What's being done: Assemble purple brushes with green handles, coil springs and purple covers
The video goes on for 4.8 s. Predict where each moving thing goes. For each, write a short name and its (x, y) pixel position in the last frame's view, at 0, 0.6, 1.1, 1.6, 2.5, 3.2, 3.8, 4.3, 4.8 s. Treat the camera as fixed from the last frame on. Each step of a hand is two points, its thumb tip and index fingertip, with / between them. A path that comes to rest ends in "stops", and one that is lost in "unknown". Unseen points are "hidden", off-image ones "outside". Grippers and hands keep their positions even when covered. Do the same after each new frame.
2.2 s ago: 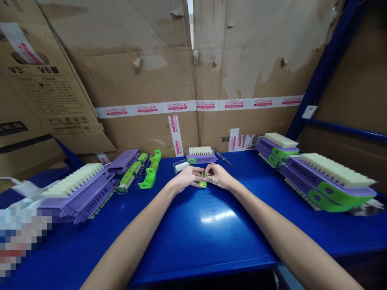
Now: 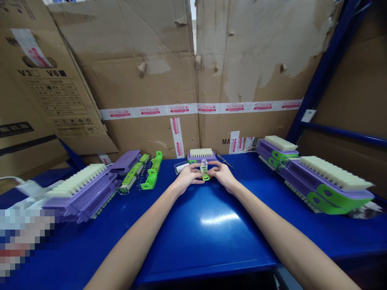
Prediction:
green end plate with coil spring: (205, 173) (209, 172) (209, 170) (223, 160) (228, 160) (222, 162) (221, 164) (228, 160) (230, 163)
purple brush with white bristles: (201, 155) (201, 155) (201, 155) (201, 155) (206, 161) (206, 173) (205, 173) (204, 172) (203, 170)
left hand: (207, 175)/(204, 166) (210, 173)/(205, 173) (209, 177)/(203, 170) (196, 168)/(194, 163) (209, 167)/(199, 157) (198, 177)/(208, 163) (211, 176)/(210, 179) (211, 173)/(213, 173) (208, 171)/(212, 163)
right hand: (208, 173)/(207, 164) (208, 167)/(206, 165) (210, 164)/(209, 161) (225, 153)/(226, 155) (229, 151)/(228, 157) (221, 155)/(222, 161) (221, 154)/(221, 162) (226, 151)/(228, 160) (228, 154)/(233, 161)

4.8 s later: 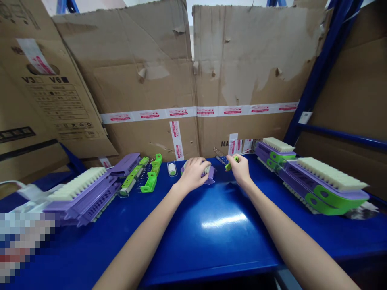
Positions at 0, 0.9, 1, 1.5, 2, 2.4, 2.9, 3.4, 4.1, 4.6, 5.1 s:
green end plate with coil spring: (229, 165) (240, 171) (235, 173) (224, 182) (225, 186) (214, 192) (215, 182) (217, 173) (210, 175) (212, 177) (215, 169)
purple brush with white bristles: (201, 172) (196, 164) (197, 165) (199, 171) (200, 174) (198, 172) (197, 173) (194, 172) (197, 173) (200, 172) (200, 170)
left hand: (208, 173)/(211, 165) (197, 161)/(197, 155) (198, 163)/(198, 156) (203, 170)/(203, 159) (205, 172)/(205, 165) (203, 169)/(201, 164) (202, 168)/(200, 165) (201, 168)/(202, 167) (204, 185)/(200, 165) (207, 185)/(201, 167) (209, 181)/(203, 164)
right hand: (226, 156)/(232, 163) (232, 156)/(232, 155) (228, 157)/(229, 156) (220, 163)/(221, 160) (218, 162)/(220, 165) (215, 191)/(213, 177) (213, 184)/(212, 179) (216, 168)/(216, 166) (215, 178)/(210, 169) (210, 174)/(212, 169) (214, 169)/(218, 162)

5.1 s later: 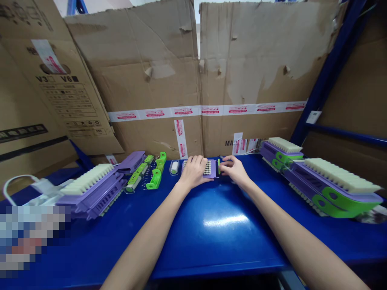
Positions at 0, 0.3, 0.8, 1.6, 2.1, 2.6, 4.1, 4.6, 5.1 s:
green end plate with coil spring: (219, 168) (218, 167) (216, 167) (213, 159) (217, 153) (210, 155) (203, 164) (206, 161) (208, 158)
purple brush with white bristles: (204, 168) (205, 169) (204, 168) (204, 163) (209, 160) (212, 162) (205, 166) (208, 164) (210, 163)
small white roller: (175, 167) (175, 167) (175, 167) (175, 167) (175, 167) hidden (184, 165) (181, 162) (201, 163)
clear plastic cap: (174, 170) (174, 170) (174, 170) (174, 170) (174, 170) hidden (190, 173) (186, 172) (176, 171)
left hand: (213, 180)/(207, 163) (214, 177)/(207, 162) (213, 175)/(206, 162) (211, 167)/(201, 155) (213, 170)/(204, 153) (188, 163)/(183, 156) (190, 162)/(186, 164) (184, 159)/(182, 159) (213, 160)/(204, 159)
right hand: (218, 168)/(222, 161) (218, 167)/(221, 161) (216, 167)/(220, 162) (214, 165)/(215, 158) (222, 159)/(223, 151) (216, 163)/(227, 145) (210, 171)/(209, 161) (211, 169)/(213, 153) (211, 169)/(215, 152)

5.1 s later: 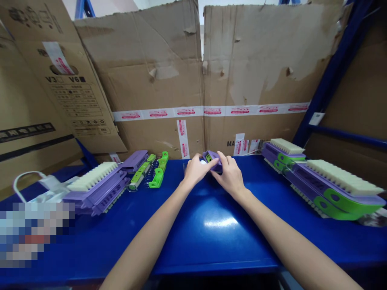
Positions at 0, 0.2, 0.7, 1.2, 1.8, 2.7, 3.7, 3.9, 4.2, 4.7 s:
purple brush with white bristles: (212, 163) (217, 165) (215, 171) (218, 170) (219, 168) (220, 168) stops
small white roller: (203, 163) (201, 167) (198, 169) (193, 163) (198, 161) (199, 160) (201, 164) (201, 165) (203, 163) (204, 159)
left hand: (215, 160)/(205, 159) (211, 171)/(205, 162) (207, 177)/(205, 164) (197, 155)/(197, 155) (200, 154)/(200, 153) (210, 171)/(203, 154) (205, 172)/(205, 159) (205, 173)/(205, 160) (204, 172)/(206, 155) (193, 151)/(192, 149)
right hand: (213, 169)/(217, 152) (210, 176)/(212, 158) (216, 175)/(217, 160) (219, 166)/(221, 157) (223, 163)/(224, 155) (223, 161)/(226, 156) (224, 162)/(226, 155) stops

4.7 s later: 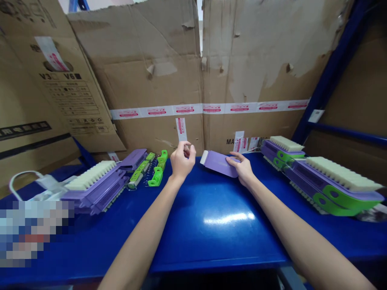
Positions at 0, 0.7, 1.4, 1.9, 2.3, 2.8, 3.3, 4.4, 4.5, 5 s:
purple brush with white bristles: (221, 164) (217, 168) (216, 168) (218, 168) (216, 170) (215, 171) (213, 168) (215, 169) stops
small white roller: (204, 157) (198, 164) (197, 164) (198, 165) (197, 168) (196, 169) (197, 158) (197, 170) stops
clear plastic cap: (184, 164) (189, 161) (192, 165) (195, 166) (196, 168) (194, 169) (196, 158) (196, 170) stops
left hand: (193, 150)/(192, 147) (194, 160)/(187, 156) (195, 157)/(194, 159) (199, 163)/(196, 158) (201, 167)/(196, 161) (199, 166)/(196, 160) (199, 152)/(201, 149) (202, 154)/(205, 165) (204, 157)/(206, 165) (201, 155)/(202, 158)
right hand: (226, 158)/(229, 154) (222, 161)/(224, 154) (221, 161)/(223, 155) (221, 162)/(223, 155) (220, 164)/(221, 156) (220, 164)/(220, 156) (220, 161)/(220, 158) (226, 159)/(223, 158) stops

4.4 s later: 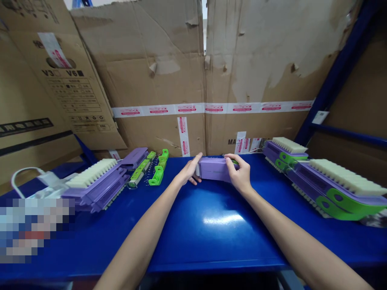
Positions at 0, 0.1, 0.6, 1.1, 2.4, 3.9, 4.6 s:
purple plastic cover: (134, 157) (134, 157) (134, 157) (134, 157) (134, 157) (140, 151) (150, 136)
left hand: (202, 154)/(206, 165) (205, 156)/(206, 164) (202, 155)/(203, 158) (192, 150)/(200, 160) (198, 184)/(202, 165) (149, 151)/(134, 146) (158, 141)/(142, 133)

